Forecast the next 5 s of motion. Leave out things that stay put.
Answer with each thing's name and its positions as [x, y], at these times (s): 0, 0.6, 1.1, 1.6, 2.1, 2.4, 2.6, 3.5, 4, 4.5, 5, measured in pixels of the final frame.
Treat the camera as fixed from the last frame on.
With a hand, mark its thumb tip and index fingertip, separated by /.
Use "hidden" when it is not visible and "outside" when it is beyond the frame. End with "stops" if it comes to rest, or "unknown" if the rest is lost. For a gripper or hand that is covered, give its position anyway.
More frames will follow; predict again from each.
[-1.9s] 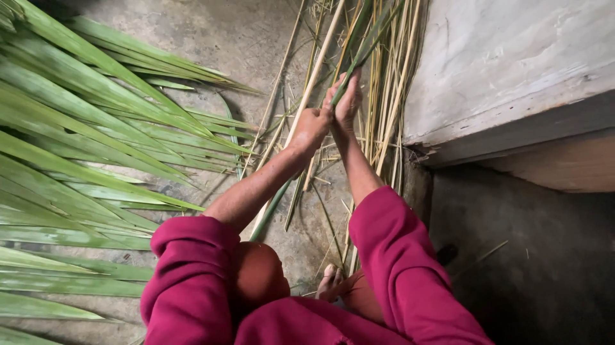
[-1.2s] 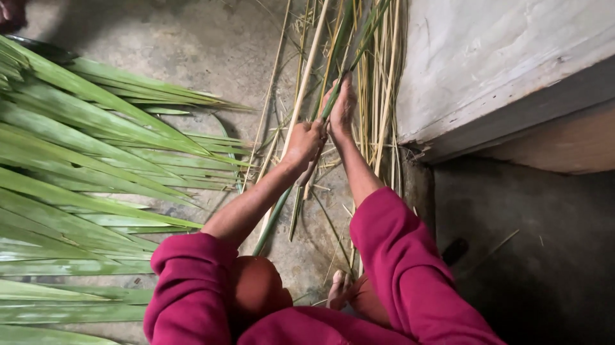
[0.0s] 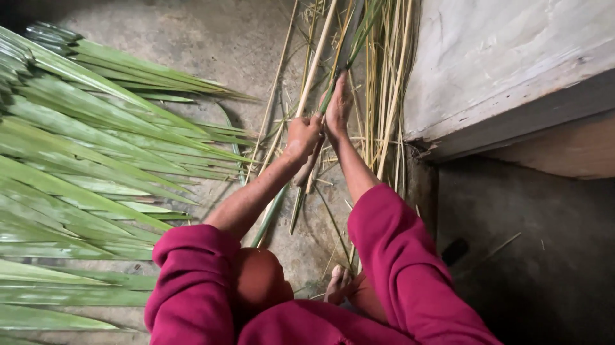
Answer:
long green stalk strip: [325, 105] [327, 108] [323, 96] [324, 103] [327, 108] [325, 99] [326, 106] [329, 105] [323, 106] [317, 106] [316, 116]
right hand: [341, 77]/[330, 82] [355, 70]/[338, 82] [337, 76]/[322, 87] [344, 78]/[328, 84] [355, 70]/[339, 84] [340, 77]/[327, 85] [348, 71]/[332, 84] [354, 68]/[338, 82] [342, 78]/[327, 91] [335, 72]/[320, 89] [338, 78]/[322, 97]

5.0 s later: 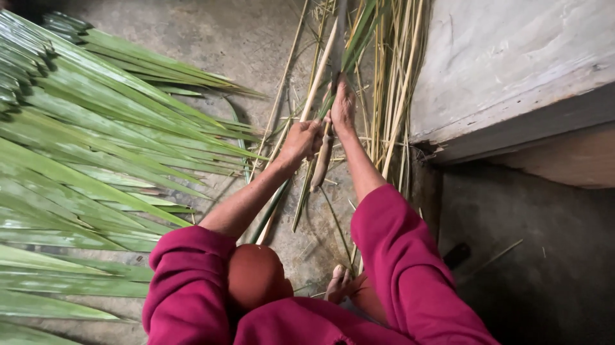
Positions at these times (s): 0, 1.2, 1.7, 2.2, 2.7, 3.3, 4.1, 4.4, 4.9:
machete with wooden handle: [335, 77] [330, 84] [338, 81] [333, 82] [341, 84] [336, 85] [334, 91] [342, 92] [334, 92]
right hand: [346, 76]/[330, 95] [341, 86]/[325, 98] [352, 70]/[335, 84] [330, 83]/[318, 94] [338, 82]/[327, 93] [343, 83]/[327, 97] [336, 90]/[322, 105] [350, 84]/[333, 96] [334, 90]/[322, 102]

